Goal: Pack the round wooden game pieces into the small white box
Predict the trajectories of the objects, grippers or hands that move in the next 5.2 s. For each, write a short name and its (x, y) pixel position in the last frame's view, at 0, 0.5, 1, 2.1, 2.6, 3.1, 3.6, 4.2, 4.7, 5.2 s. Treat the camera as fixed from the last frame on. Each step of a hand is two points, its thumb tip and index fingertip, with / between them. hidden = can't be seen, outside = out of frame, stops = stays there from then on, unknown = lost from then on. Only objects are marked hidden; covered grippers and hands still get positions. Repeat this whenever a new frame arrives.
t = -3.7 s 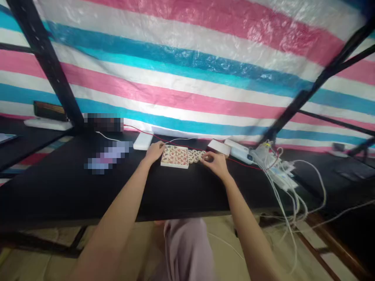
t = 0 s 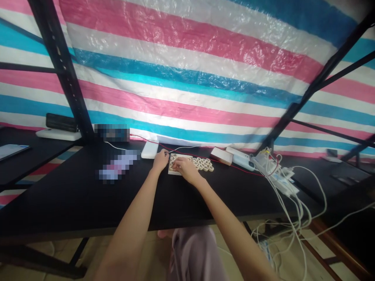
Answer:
round wooden game piece: (174, 166) (175, 166) (174, 165) (199, 170) hidden hidden hidden hidden hidden hidden
round wooden game piece: hidden hidden hidden hidden hidden (182, 164) (204, 174) hidden hidden hidden
round wooden game piece: hidden hidden hidden hidden hidden hidden hidden hidden (180, 164) (196, 163)
right hand: (177, 168)/(175, 170) (173, 168)/(173, 167) (172, 168)/(174, 167) (204, 176)/(199, 171) (176, 164)/(174, 165) (181, 163)/(184, 164) (206, 175)/(206, 175) (191, 161)/(188, 158) (177, 164)/(179, 164) (194, 162)/(196, 164)

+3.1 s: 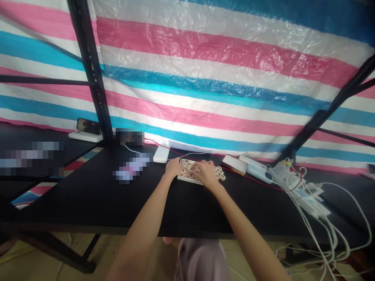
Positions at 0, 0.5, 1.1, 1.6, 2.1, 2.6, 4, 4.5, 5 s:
round wooden game piece: (192, 170) (215, 183) hidden hidden hidden hidden hidden hidden hidden
round wooden game piece: hidden hidden hidden (189, 171) (206, 171) (221, 183) (219, 180) stops
round wooden game piece: hidden hidden hidden hidden hidden hidden (218, 163) (227, 167) (225, 165)
right hand: (191, 170)/(194, 170) (216, 184)/(217, 184) (202, 169)/(198, 165) (187, 170)/(188, 170) (204, 170)/(206, 172) (222, 182)/(225, 186) (217, 165)/(214, 160) (231, 173)/(228, 169) (227, 164)/(228, 165)

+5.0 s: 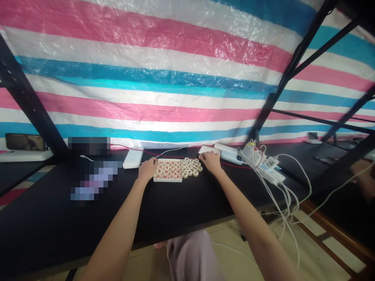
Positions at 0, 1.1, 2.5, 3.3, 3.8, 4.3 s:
round wooden game piece: (200, 157) (204, 174) (200, 173) hidden hidden hidden
round wooden game piece: hidden hidden hidden (179, 165) (186, 185) (185, 179)
right hand: (201, 156)/(203, 156) (208, 178)/(203, 177) (159, 162)/(162, 162) (177, 163)/(178, 161) (188, 187)/(186, 187) (189, 186)/(184, 180)

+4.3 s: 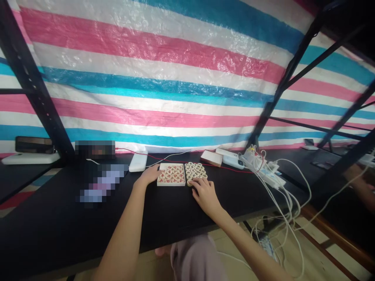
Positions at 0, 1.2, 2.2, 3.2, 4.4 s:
round wooden game piece: hidden hidden (168, 169) (197, 186) hidden
right hand: (194, 190)/(189, 183) (178, 167)/(180, 168) (168, 172)/(170, 168) (201, 184)/(203, 179) (199, 175)/(193, 169)

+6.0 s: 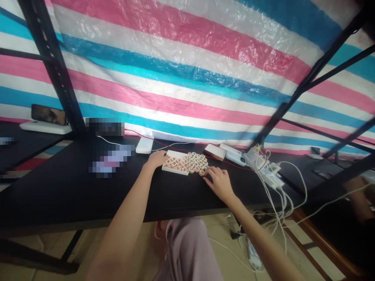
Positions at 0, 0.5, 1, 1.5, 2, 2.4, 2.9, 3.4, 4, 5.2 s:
round wooden game piece: hidden hidden hidden (189, 154) (210, 178) (207, 172) hidden hidden hidden hidden
round wooden game piece: hidden hidden hidden hidden hidden hidden hidden (185, 160) (194, 175) hidden
right hand: (205, 177)/(205, 174) (206, 176)/(201, 171) (187, 155)/(185, 157) (191, 155)/(192, 155) (213, 180)/(213, 179) (215, 168)/(210, 163) (170, 158)/(170, 156) (182, 164)/(184, 161) (199, 181)/(194, 176) (174, 160)/(176, 160)

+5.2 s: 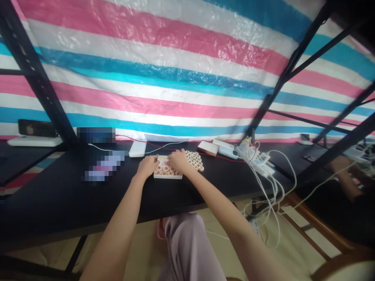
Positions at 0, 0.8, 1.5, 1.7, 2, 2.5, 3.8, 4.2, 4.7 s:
right hand: (167, 161)/(170, 161) (198, 174)/(192, 171) (197, 177)/(193, 173) (192, 166)/(188, 163) (172, 162)/(174, 163) (199, 174)/(201, 172) (179, 160)/(180, 161) (206, 177)/(203, 177) (206, 178)/(202, 173)

